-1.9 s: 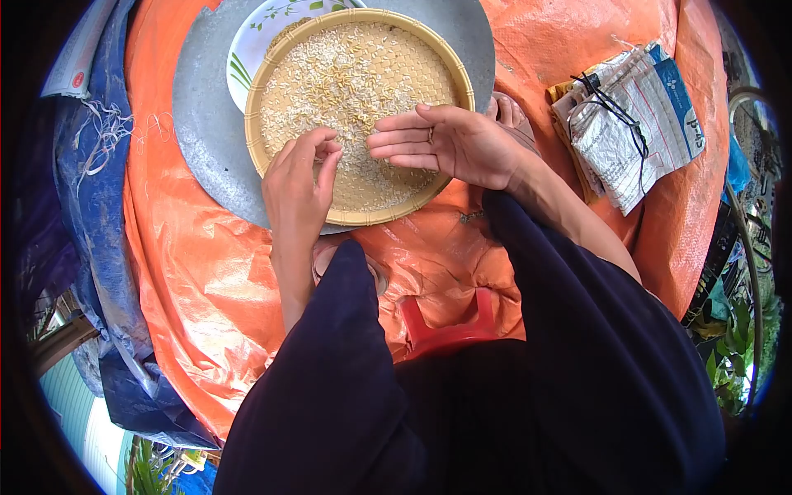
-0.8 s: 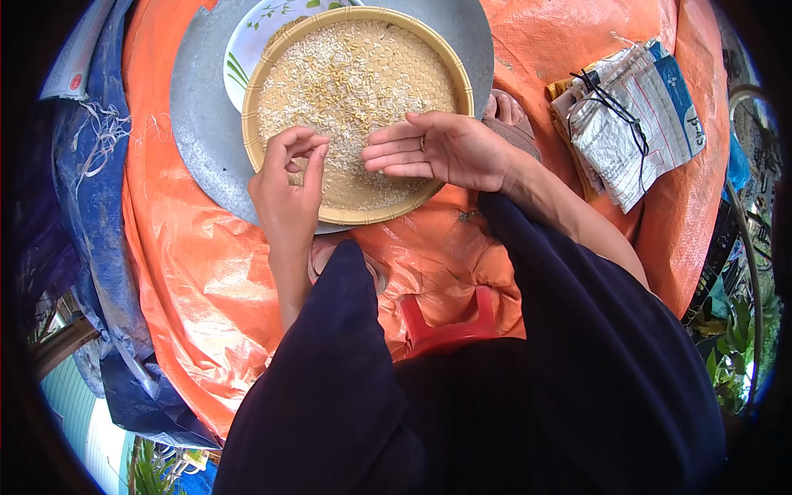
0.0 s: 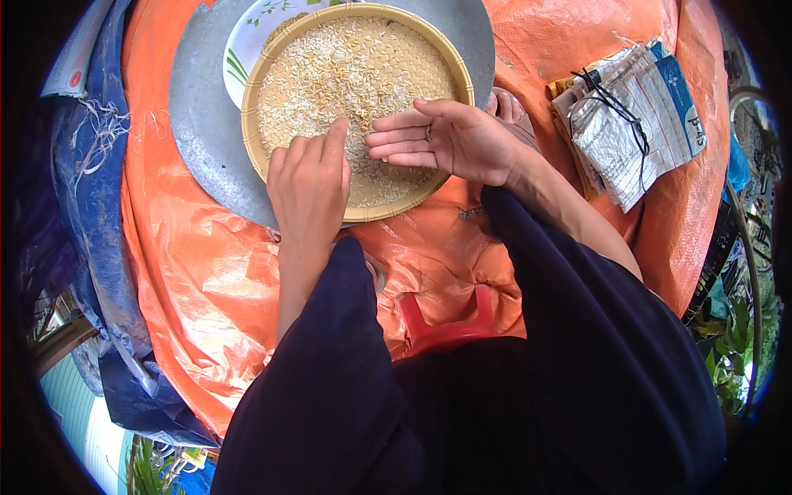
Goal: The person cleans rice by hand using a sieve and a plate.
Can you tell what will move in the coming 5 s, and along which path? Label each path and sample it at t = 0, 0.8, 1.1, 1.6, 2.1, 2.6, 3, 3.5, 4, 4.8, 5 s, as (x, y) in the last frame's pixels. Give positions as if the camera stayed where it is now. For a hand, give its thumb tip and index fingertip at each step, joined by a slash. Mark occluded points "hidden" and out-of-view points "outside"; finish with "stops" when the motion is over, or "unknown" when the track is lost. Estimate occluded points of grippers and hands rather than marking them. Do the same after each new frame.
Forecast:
left hand: (339, 154)/(343, 122) (340, 156)/(329, 131) (294, 182)/(282, 161) (313, 194)/(308, 166) (359, 168)/(332, 146) (373, 122)/(365, 100) (349, 113)/(332, 92) (393, 124)/(380, 105) (346, 123)/(333, 103) (335, 116)/(329, 104) (335, 116)/(325, 106)
right hand: (416, 99)/(376, 129) (407, 110)/(370, 142) (408, 113)/(372, 148) (484, 54)/(422, 72) (431, 95)/(387, 124) (449, 80)/(403, 105) (440, 88)/(395, 113) (429, 95)/(389, 121) (437, 92)/(397, 122) (432, 95)/(395, 130) (432, 95)/(393, 129)

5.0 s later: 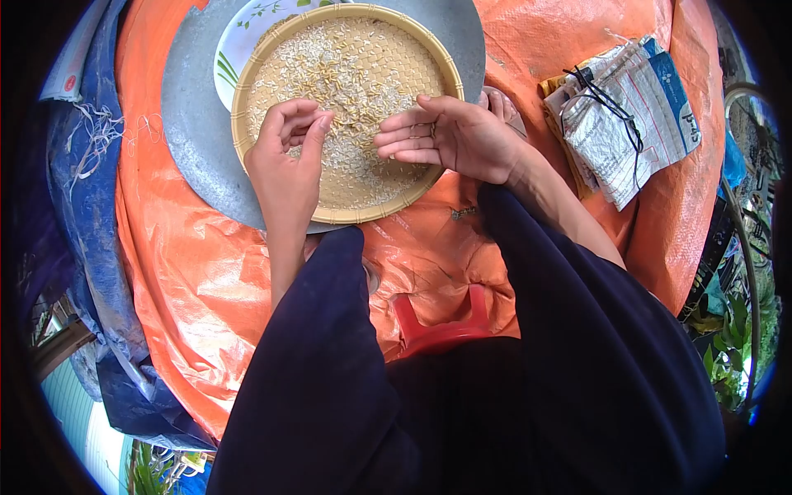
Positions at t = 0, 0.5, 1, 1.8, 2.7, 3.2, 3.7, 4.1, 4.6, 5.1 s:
left hand: (324, 118)/(313, 108) (330, 117)/(312, 95) (340, 127)/(338, 105) (321, 131)/(311, 112) (339, 131)/(340, 113) (367, 129)/(352, 113) (346, 120)/(333, 108) (349, 122)/(336, 113) (397, 139)/(400, 127) (388, 138)/(396, 115)
right hand: (420, 96)/(382, 130) (409, 107)/(374, 134) (410, 106)/(376, 136) (408, 107)/(372, 133) (410, 105)/(374, 133) (411, 102)/(374, 129) (417, 104)/(378, 127) (412, 123)/(379, 125) (412, 130)/(381, 129) (425, 138)/(381, 126)

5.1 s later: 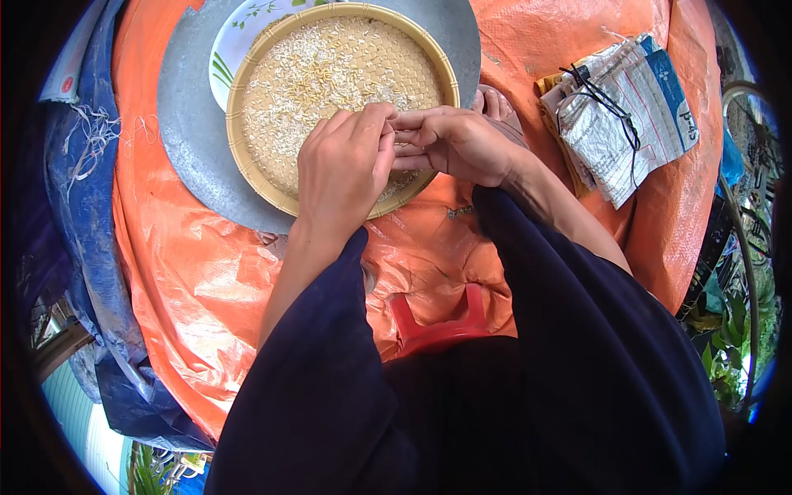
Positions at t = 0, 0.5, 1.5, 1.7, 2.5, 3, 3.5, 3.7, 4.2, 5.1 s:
left hand: (383, 137)/(390, 114) (384, 135)/(391, 115) (350, 103)/(343, 90) (369, 97)/(366, 76) (364, 102)/(350, 86) (363, 100)/(350, 88) (352, 104)/(352, 89) (356, 105)/(360, 90) (340, 104)/(337, 85) (350, 115)/(344, 92)
right hand: (420, 137)/(375, 126) (422, 142)/(371, 125) (435, 101)/(409, 110) (437, 100)/(412, 112) (421, 97)/(385, 113) (430, 89)/(384, 109) (420, 103)/(383, 115) (425, 99)/(384, 110) (430, 90)/(389, 106) (430, 90)/(390, 108)

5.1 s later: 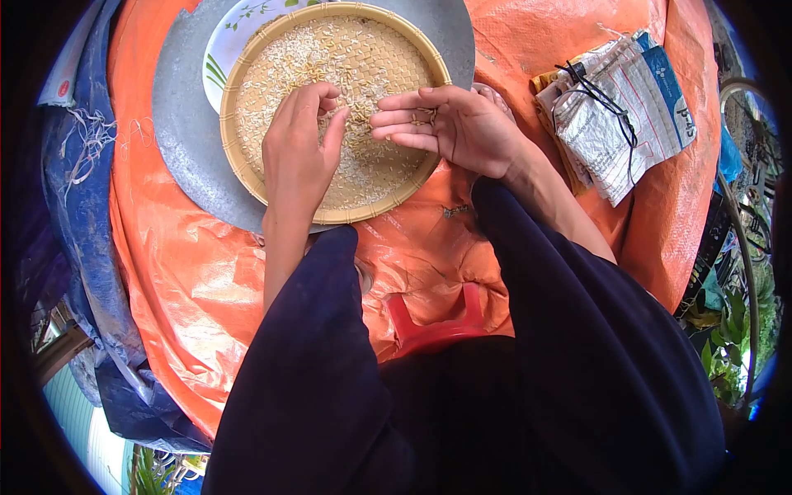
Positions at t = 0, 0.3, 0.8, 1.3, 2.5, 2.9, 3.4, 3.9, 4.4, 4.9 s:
left hand: (343, 115)/(336, 92) (355, 131)/(355, 117) (321, 118)/(328, 106) (334, 109)/(335, 91) (346, 133)/(345, 113) (322, 127)/(318, 115) (364, 135)/(365, 124) (372, 134)/(371, 124) (379, 143)/(382, 132) (392, 156)/(398, 143)
right hand: (423, 89)/(383, 108) (423, 89)/(381, 106) (421, 88)/(381, 107) (412, 93)/(374, 114) (405, 99)/(368, 124) (405, 101)/(367, 125) (406, 132)/(367, 135) (405, 128)/(368, 129) (407, 137)/(368, 134) (416, 145)/(388, 152)

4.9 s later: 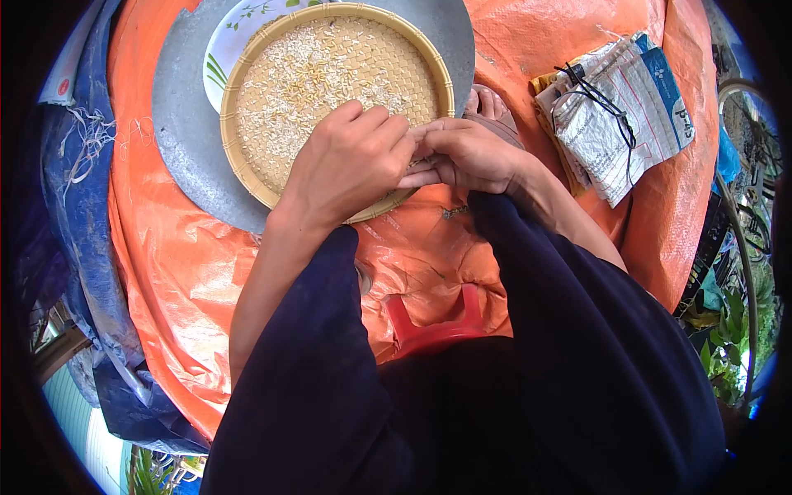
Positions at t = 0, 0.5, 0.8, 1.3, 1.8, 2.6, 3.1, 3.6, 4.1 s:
left hand: (393, 156)/(399, 143) (406, 145)/(399, 142) (408, 149)/(400, 145) (402, 155)/(396, 144) (362, 128)/(355, 126) (299, 162)/(291, 156) (300, 166)/(293, 159) (270, 155)/(266, 145) (250, 118)/(243, 105)
right hand: (417, 145)/(388, 153) (428, 141)/(408, 145) (434, 142)/(415, 144) (428, 146)/(397, 147) (417, 134)/(374, 141) (424, 69)/(381, 88) (216, 10)/(237, 26) outside (473, 54)/(463, 37)

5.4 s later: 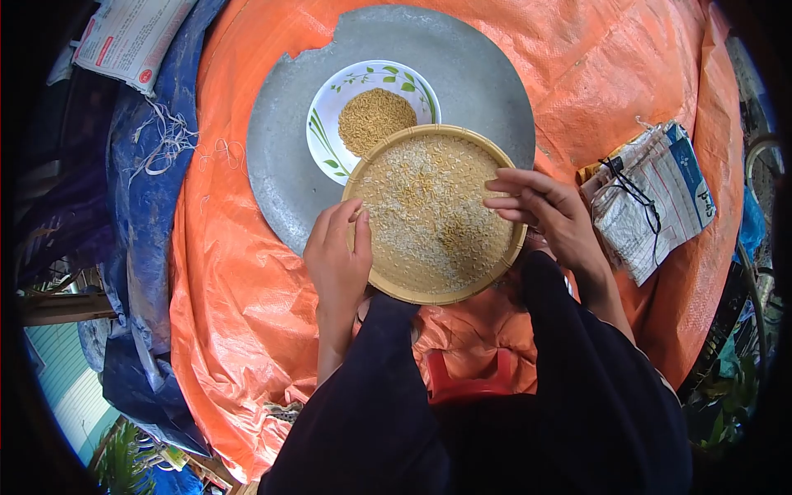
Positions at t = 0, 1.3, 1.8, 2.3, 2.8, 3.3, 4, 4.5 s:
left hand: (359, 214)/(353, 200) (376, 225)/(371, 222) (393, 224)/(387, 219) (376, 213)/(373, 205) (379, 215)/(374, 208) (379, 220)/(373, 212) (380, 212)/(375, 213) (437, 231)/(430, 223)
right hand: (524, 189)/(500, 173) (482, 236)/(449, 204) (466, 214)/(434, 231) (463, 232)/(443, 238) (466, 239)/(447, 241) (469, 229)/(452, 238) (474, 200)/(449, 231) (473, 198)/(441, 222)

